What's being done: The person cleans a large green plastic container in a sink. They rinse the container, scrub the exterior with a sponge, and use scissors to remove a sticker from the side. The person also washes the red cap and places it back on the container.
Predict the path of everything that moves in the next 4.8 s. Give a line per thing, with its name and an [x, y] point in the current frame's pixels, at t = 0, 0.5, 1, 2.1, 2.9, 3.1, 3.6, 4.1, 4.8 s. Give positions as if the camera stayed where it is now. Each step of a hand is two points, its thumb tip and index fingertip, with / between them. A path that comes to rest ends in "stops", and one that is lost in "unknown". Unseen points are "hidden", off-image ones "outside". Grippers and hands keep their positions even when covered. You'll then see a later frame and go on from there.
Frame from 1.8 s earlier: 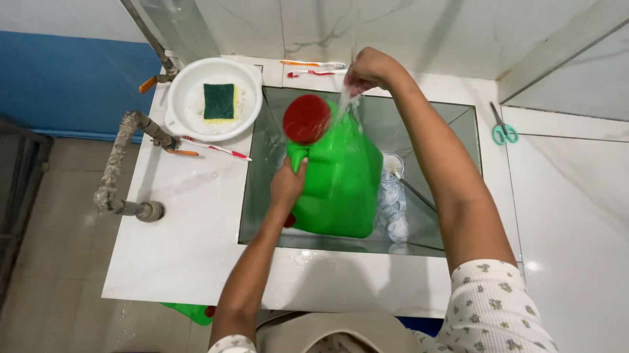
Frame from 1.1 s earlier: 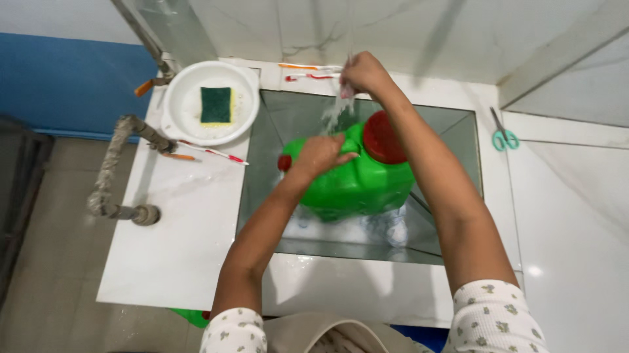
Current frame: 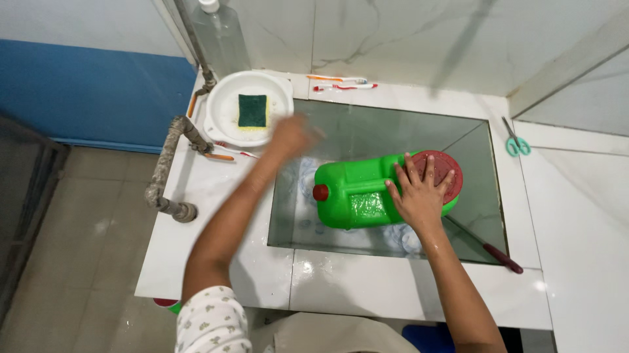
green plastic jerrycan with red cap: [381, 192] [363, 192] [219, 251] outside outside outside outside outside hidden
green plastic jerrycan: [173, 306] [173, 306] [173, 306] [173, 306] [173, 306] [173, 306] [173, 306] [173, 306] [209, 351]
large red screw cap: [165, 301] [165, 301] [165, 301] [165, 301] [165, 301] [165, 301] [165, 301] [165, 301] [180, 341]
clear plastic cap seal strip: hidden hidden hidden hidden hidden hidden hidden [129, 332] outside
left hand: [316, 140]/[303, 125] [336, 190]/[331, 179] [144, 314]/[126, 293] outside outside outside outside outside outside/[204, 348]
right hand: [389, 181]/[399, 163] [462, 169]/[468, 153] [392, 179]/[392, 167] [192, 310]/[181, 314] outside outside outside outside outside

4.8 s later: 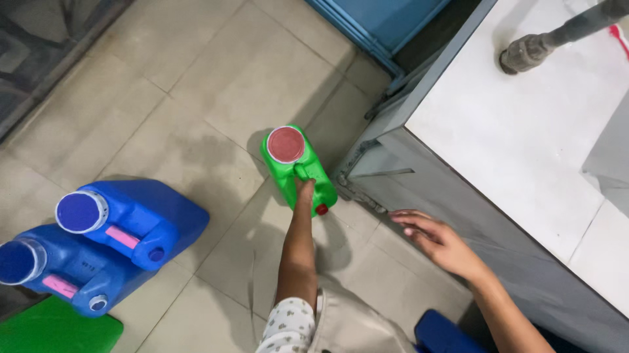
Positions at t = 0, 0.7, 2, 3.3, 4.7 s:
green plastic jerrycan: [299, 173] [470, 203] [628, 212] [588, 217] [596, 199]
large red screw cap: [286, 144] [348, 115] [580, 218] [585, 262] [595, 206]
clear plastic cap seal strip: [270, 150] [341, 129] outside outside [611, 244]
left hand: [311, 170]/[303, 165] [280, 186]/[266, 181] [588, 209]/[594, 194] [576, 229]/[573, 229] [591, 208]/[590, 195]
right hand: [412, 232]/[396, 219] [586, 232]/[578, 219] outside outside [627, 235]/outside

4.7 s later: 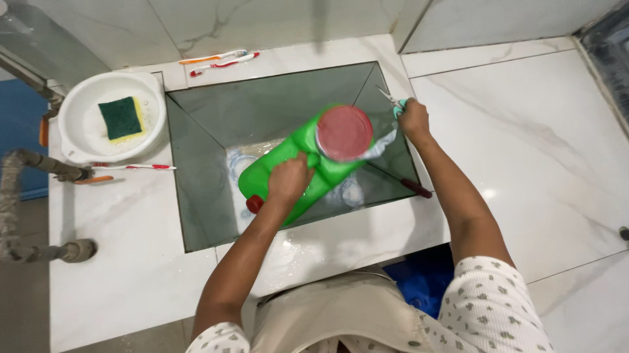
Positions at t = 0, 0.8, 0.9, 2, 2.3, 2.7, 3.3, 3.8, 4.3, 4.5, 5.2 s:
green plastic jerrycan: [303, 169] [285, 161] [286, 161] [266, 156] [268, 162] [293, 156] [287, 156] [286, 151] [260, 161] [258, 164] [261, 171]
large red screw cap: [344, 133] [232, 105] [246, 108] [217, 121] [238, 116] [330, 90] [301, 102] [276, 92] [201, 127] [199, 132] [197, 137]
teal-handled scissors: [395, 104] [415, 72] [409, 69] [418, 100] stops
clear plastic cap seal strip: [380, 145] [367, 120] [383, 113] hidden hidden hidden hidden hidden hidden hidden hidden
yellow and green sponge: [122, 119] [122, 119] [122, 119] [118, 118] [176, 76] [266, 92] [329, 89] [279, 145] [250, 202] [267, 210] [310, 142]
left hand: [313, 171]/[302, 165] [263, 131]/[248, 135] [264, 139]/[250, 142] [242, 160]/[233, 166] [254, 154]/[246, 156] [306, 147]/[295, 144] [292, 146]/[278, 143] [273, 136]/[261, 135] [211, 155]/[208, 167] [207, 162]/[204, 172] [206, 167]/[201, 179]
right hand: [397, 110]/[404, 108] [418, 80]/[421, 81] [408, 77]/[417, 78] [125, 123]/[143, 100] [214, 97]/[194, 66] [287, 108]/[293, 94] [327, 97]/[334, 88] [281, 171]/[271, 158] [267, 216]/[260, 208] [271, 214]/[265, 204] [300, 153]/[301, 140]

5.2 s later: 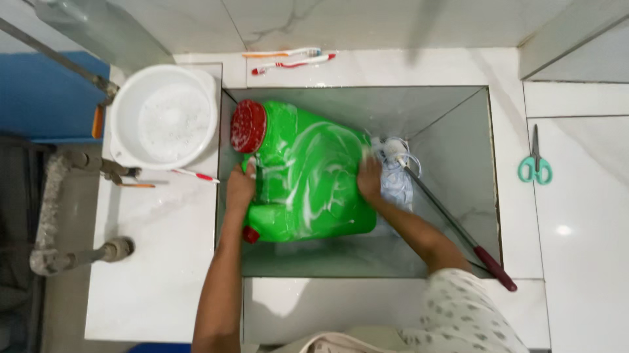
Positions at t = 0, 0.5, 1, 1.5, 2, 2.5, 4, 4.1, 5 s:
green plastic jerrycan: [307, 175] [307, 171] [331, 181] [344, 171] [337, 183] [327, 184] [328, 172] [330, 164] [293, 249]
large red screw cap: [248, 126] [246, 122] [312, 126] [342, 194] [280, 214] [264, 217] [268, 196] [294, 195] [326, 247]
yellow and green sponge: [369, 160] [373, 155] [366, 116] [365, 129] [324, 115] [370, 115] [328, 169] [331, 171] [355, 231]
left hand: [250, 162]/[244, 171] [249, 157]/[243, 166] [283, 163]/[280, 162] [320, 141]/[307, 118] [310, 159]/[300, 132] [312, 169]/[302, 145] [305, 129]/[292, 114] [302, 122]/[283, 105] [306, 219]/[310, 205]
right hand: [355, 162]/[360, 147] [355, 153]/[358, 145] [365, 105]/[359, 103] [367, 138]/[366, 127] [332, 123]/[341, 106] [365, 120]/[368, 110] [331, 187]/[324, 165] [327, 191]/[330, 162] [345, 236]/[355, 214]

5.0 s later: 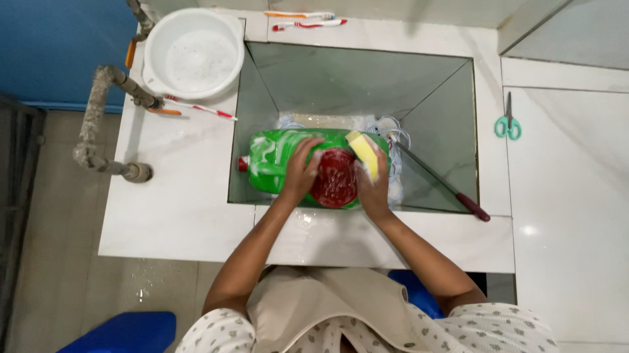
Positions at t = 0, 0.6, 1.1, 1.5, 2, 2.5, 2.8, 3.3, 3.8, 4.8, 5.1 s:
green plastic jerrycan: [310, 167] [313, 172] [313, 172] [313, 172] [313, 172] [313, 172] [313, 172] [304, 154] [308, 143] [349, 110] [356, 114]
large red screw cap: [335, 177] [335, 179] [334, 180] [341, 182] [315, 171] [251, 116] [212, 139] stops
yellow and green sponge: [364, 154] [325, 151] [309, 157] [372, 167] [295, 142] [240, 131] [222, 84] [321, 116] [330, 70] [393, 44] [424, 41]
orange tap lever: [131, 53] [131, 53] [131, 53] [131, 53] [131, 53] [131, 53] [131, 53] [129, 39] [128, 19] [118, 26] [118, 26]
left hand: [316, 155]/[320, 144] [319, 164]/[313, 147] [326, 193]/[308, 173] [320, 160]/[322, 139] [287, 167]/[289, 162] [225, 116]/[245, 95] [235, 156]/[231, 133] [155, 28]/[151, 28] [164, 16]/[143, 17] [340, 103]/[329, 94] [347, 109]/[338, 95]
right hand: [354, 160]/[364, 139] [330, 143]/[331, 120] [313, 154]/[306, 131] [364, 158]/[375, 136] [302, 138]/[293, 110] [268, 136]/[267, 110] [274, 98]/[275, 79] [354, 146]/[359, 119] [366, 101]/[359, 79] [373, 81]/[384, 66] [412, 60]/[421, 45]

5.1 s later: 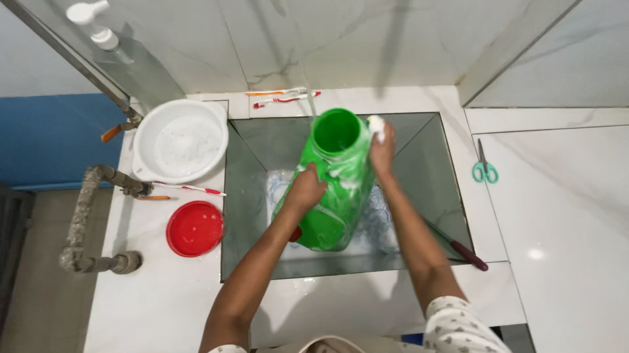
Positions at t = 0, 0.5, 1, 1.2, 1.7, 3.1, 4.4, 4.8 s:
green plastic jerrycan: [331, 183] [328, 191] [311, 185] [311, 182] [309, 188] [322, 172] [319, 174] [329, 168]
yellow and green sponge: [376, 127] [312, 140] [188, 141] stops
red and white toothbrush: [287, 100] [287, 100] [287, 100] [287, 100] [287, 100] [287, 100] [289, 96] [359, 86]
left hand: [324, 178]/[314, 166] [326, 190]/[325, 177] [305, 177]/[294, 169] [304, 171]/[287, 164] [291, 180]/[274, 178] [317, 152]/[305, 133] [298, 162]/[286, 169] [310, 156]/[295, 165]
right hand: [376, 129]/[381, 116] [315, 150]/[304, 142] [295, 97]/[294, 101] [312, 102]/[310, 107] [306, 77]/[301, 80] [304, 92]/[303, 100] [317, 96]/[315, 91] [378, 107]/[375, 94]

